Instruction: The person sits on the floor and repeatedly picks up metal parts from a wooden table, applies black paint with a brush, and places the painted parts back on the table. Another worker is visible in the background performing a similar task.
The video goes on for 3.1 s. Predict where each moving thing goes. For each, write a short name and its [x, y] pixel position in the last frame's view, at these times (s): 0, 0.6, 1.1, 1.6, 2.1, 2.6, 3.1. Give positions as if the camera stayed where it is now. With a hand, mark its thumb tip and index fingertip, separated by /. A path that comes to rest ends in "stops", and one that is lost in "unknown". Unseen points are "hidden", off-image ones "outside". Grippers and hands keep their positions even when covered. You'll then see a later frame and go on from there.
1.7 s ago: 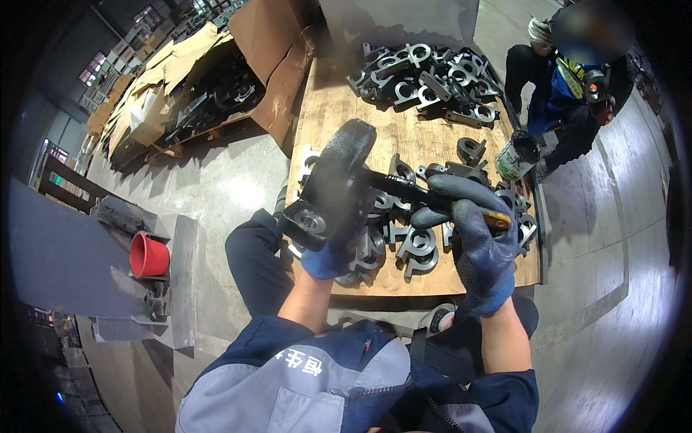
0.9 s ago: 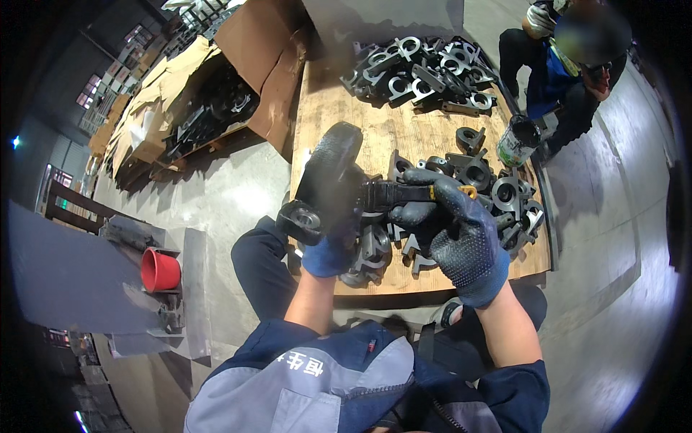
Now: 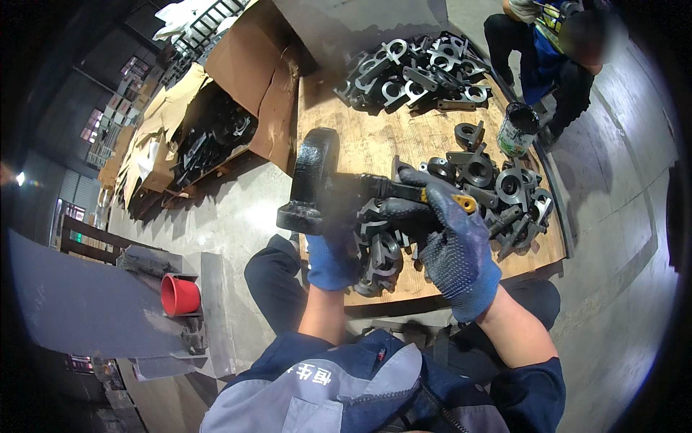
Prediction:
paint brush with yellow handle: [404, 192] [403, 189] [401, 188] [401, 190] [402, 195] [396, 186] [390, 180]
left hand: [345, 199]/[339, 184] [360, 188]/[347, 174] [365, 190]/[358, 172] [367, 195]/[379, 178] [359, 212]/[358, 185] [340, 196]/[378, 180] [331, 199]/[350, 183]
right hand: [439, 194]/[418, 171] [428, 199]/[408, 175] [443, 187]/[401, 175] [438, 195]/[404, 179] [430, 226]/[419, 180] [441, 184]/[400, 176] [423, 198]/[399, 173]

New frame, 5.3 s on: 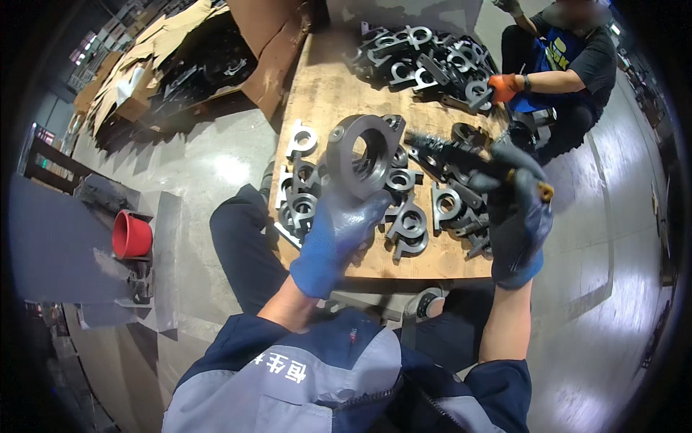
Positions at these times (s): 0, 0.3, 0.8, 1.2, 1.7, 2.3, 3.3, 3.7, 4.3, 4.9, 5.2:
paint brush with yellow handle: [474, 162] [422, 183] [411, 195] [415, 181] [415, 180] [414, 194] [505, 149] [514, 146] [542, 170] [547, 161] [541, 149]
metal bearing housing: [362, 157] [349, 158] [355, 160] [357, 161] [358, 159] [355, 167] [378, 201] [386, 182] [392, 178] stops
metal bearing housing: hidden hidden hidden hidden hidden hidden hidden hidden hidden [411, 83] [392, 91]
left hand: [389, 202]/[386, 192] [368, 194]/[351, 168] [371, 199]/[362, 179] [373, 197]/[368, 187] [372, 202]/[369, 182] [372, 203]/[366, 188] [379, 220]/[384, 227] [394, 203]/[398, 206] [410, 113]/[400, 98] [421, 91]/[422, 85] [386, 97]/[388, 95]
right hand: [522, 172]/[501, 147] [439, 195]/[429, 172] [429, 214]/[398, 176] [416, 203]/[407, 168] [423, 193]/[416, 166] [422, 203]/[411, 179] [537, 160]/[519, 145] [541, 156]/[525, 142] [559, 173]/[552, 169] [557, 166]/[556, 165] [545, 152]/[547, 149]

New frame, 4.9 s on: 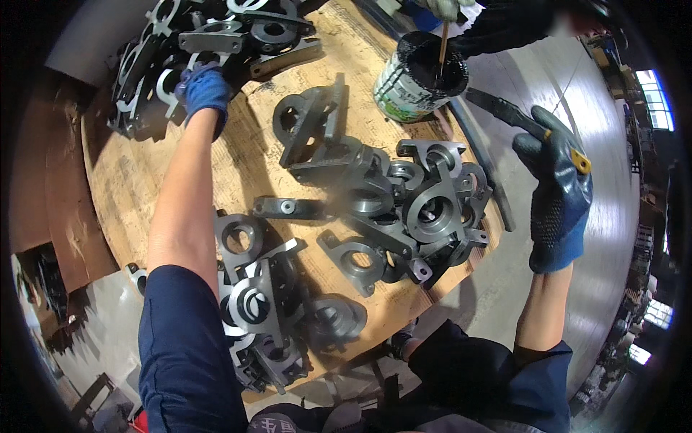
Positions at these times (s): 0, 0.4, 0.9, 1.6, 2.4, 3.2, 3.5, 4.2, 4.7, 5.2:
paint brush with yellow handle: [524, 122] [489, 80] [480, 81] [504, 192] hidden hidden hidden hidden hidden hidden
metal bearing housing: [197, 82] [181, 117] [171, 171] [113, 319] hidden hidden hidden hidden hidden hidden
left hand: [217, 81]/[214, 70] [178, 134]/[180, 127] [200, 177]/[180, 187] [157, 353]/[163, 320] unknown
right hand: [560, 144]/[542, 122] [503, 88]/[498, 74] [491, 92]/[481, 74] [587, 222]/[562, 191] unknown

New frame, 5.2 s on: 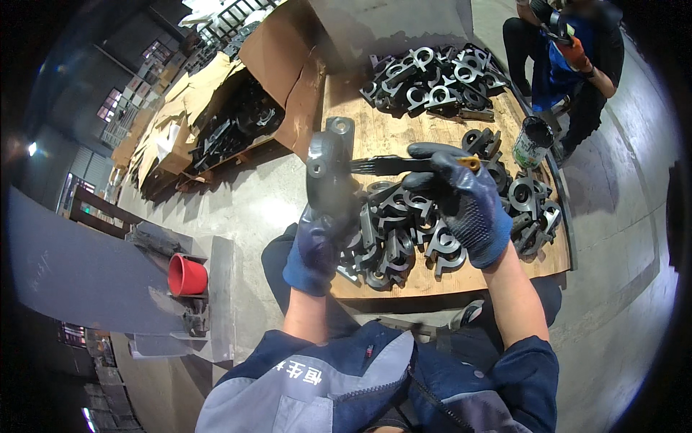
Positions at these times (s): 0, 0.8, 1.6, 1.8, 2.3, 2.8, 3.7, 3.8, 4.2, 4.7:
paint brush with yellow handle: [411, 166] [492, 124] [548, 129] [540, 131] [531, 156] [525, 146] [475, 159] [464, 175] [456, 175] [442, 172]
metal bearing housing: [330, 170] [334, 173] [465, 212] [456, 203] [456, 201] [456, 201] [456, 201] [456, 201] hidden hidden
metal bearing housing: hidden hidden hidden hidden [456, 105] [428, 113] [358, 144] [351, 147] [367, 159] [359, 160]
left hand: [348, 208]/[344, 183] [311, 209]/[294, 177] [460, 223]/[459, 221] [458, 220]/[450, 217] [451, 101]/[457, 107] [432, 127]/[434, 129] [375, 194]/[383, 175] [372, 205]/[377, 180] [380, 221]/[391, 185] [367, 214]/[372, 189]
right hand: [450, 166]/[421, 151] [529, 150]/[519, 124] [576, 153]/[563, 134] [572, 156]/[558, 141] [554, 162]/[549, 157] [529, 156]/[531, 150] [523, 166]/[501, 146] [507, 179]/[487, 156] [474, 179]/[459, 160] [477, 186]/[452, 161]

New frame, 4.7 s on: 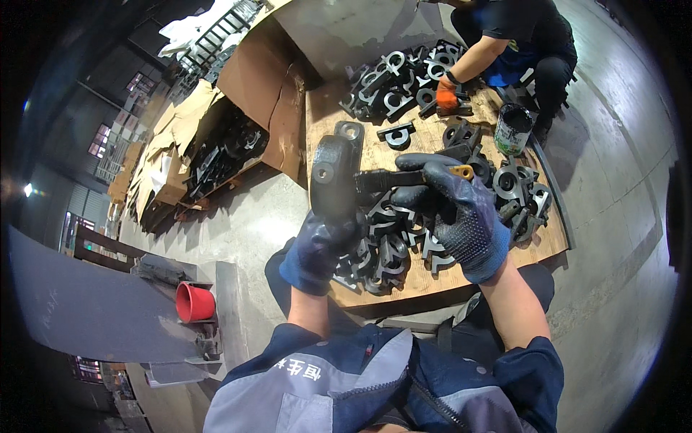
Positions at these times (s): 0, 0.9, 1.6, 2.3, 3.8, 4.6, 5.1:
paint brush with yellow handle: [402, 179] [405, 181] [406, 165] [401, 164] [408, 169] [432, 137] [465, 129]
metal bearing housing: [335, 175] [332, 170] [333, 166] [330, 162] [336, 165] [343, 162] [320, 170]
left hand: [348, 225]/[351, 201] [348, 224]/[351, 193] [356, 216]/[359, 193] [357, 205]/[360, 189] [355, 207]/[359, 189] [350, 191]/[334, 166] [308, 202]/[274, 173]
right hand: [436, 186]/[413, 166] [430, 173]/[409, 166] [436, 186]/[417, 162] [414, 191]/[403, 158] [440, 161]/[413, 158] [457, 175]/[458, 139] [494, 148]/[480, 132]

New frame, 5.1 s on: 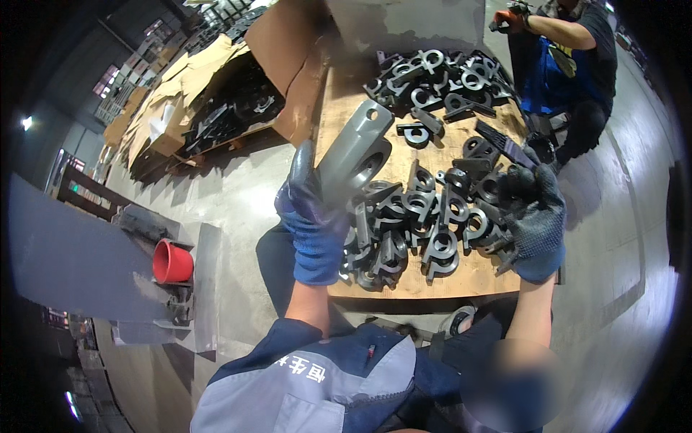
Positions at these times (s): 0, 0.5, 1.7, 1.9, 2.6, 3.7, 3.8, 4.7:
paint brush with yellow handle: [512, 152] [417, 193] [410, 215] [405, 218] [484, 155] [509, 151] [532, 144] [541, 135]
metal bearing housing: [355, 154] [336, 166] [371, 179] [372, 182] [379, 196] [407, 195] [418, 193] [422, 194]
left hand: [332, 185]/[304, 145] [309, 198]/[294, 148] [345, 203]/[338, 154] [346, 204]/[338, 159] [367, 230]/[374, 216] [392, 216]/[396, 222] [406, 220]/[407, 221] [422, 287]/[414, 291]
right hand: [537, 178]/[525, 159] [444, 198]/[430, 185] [412, 224]/[397, 198] [413, 232]/[395, 202] [527, 168]/[506, 151] [542, 174]/[526, 154] [547, 176]/[543, 153] [563, 157]/[553, 139]

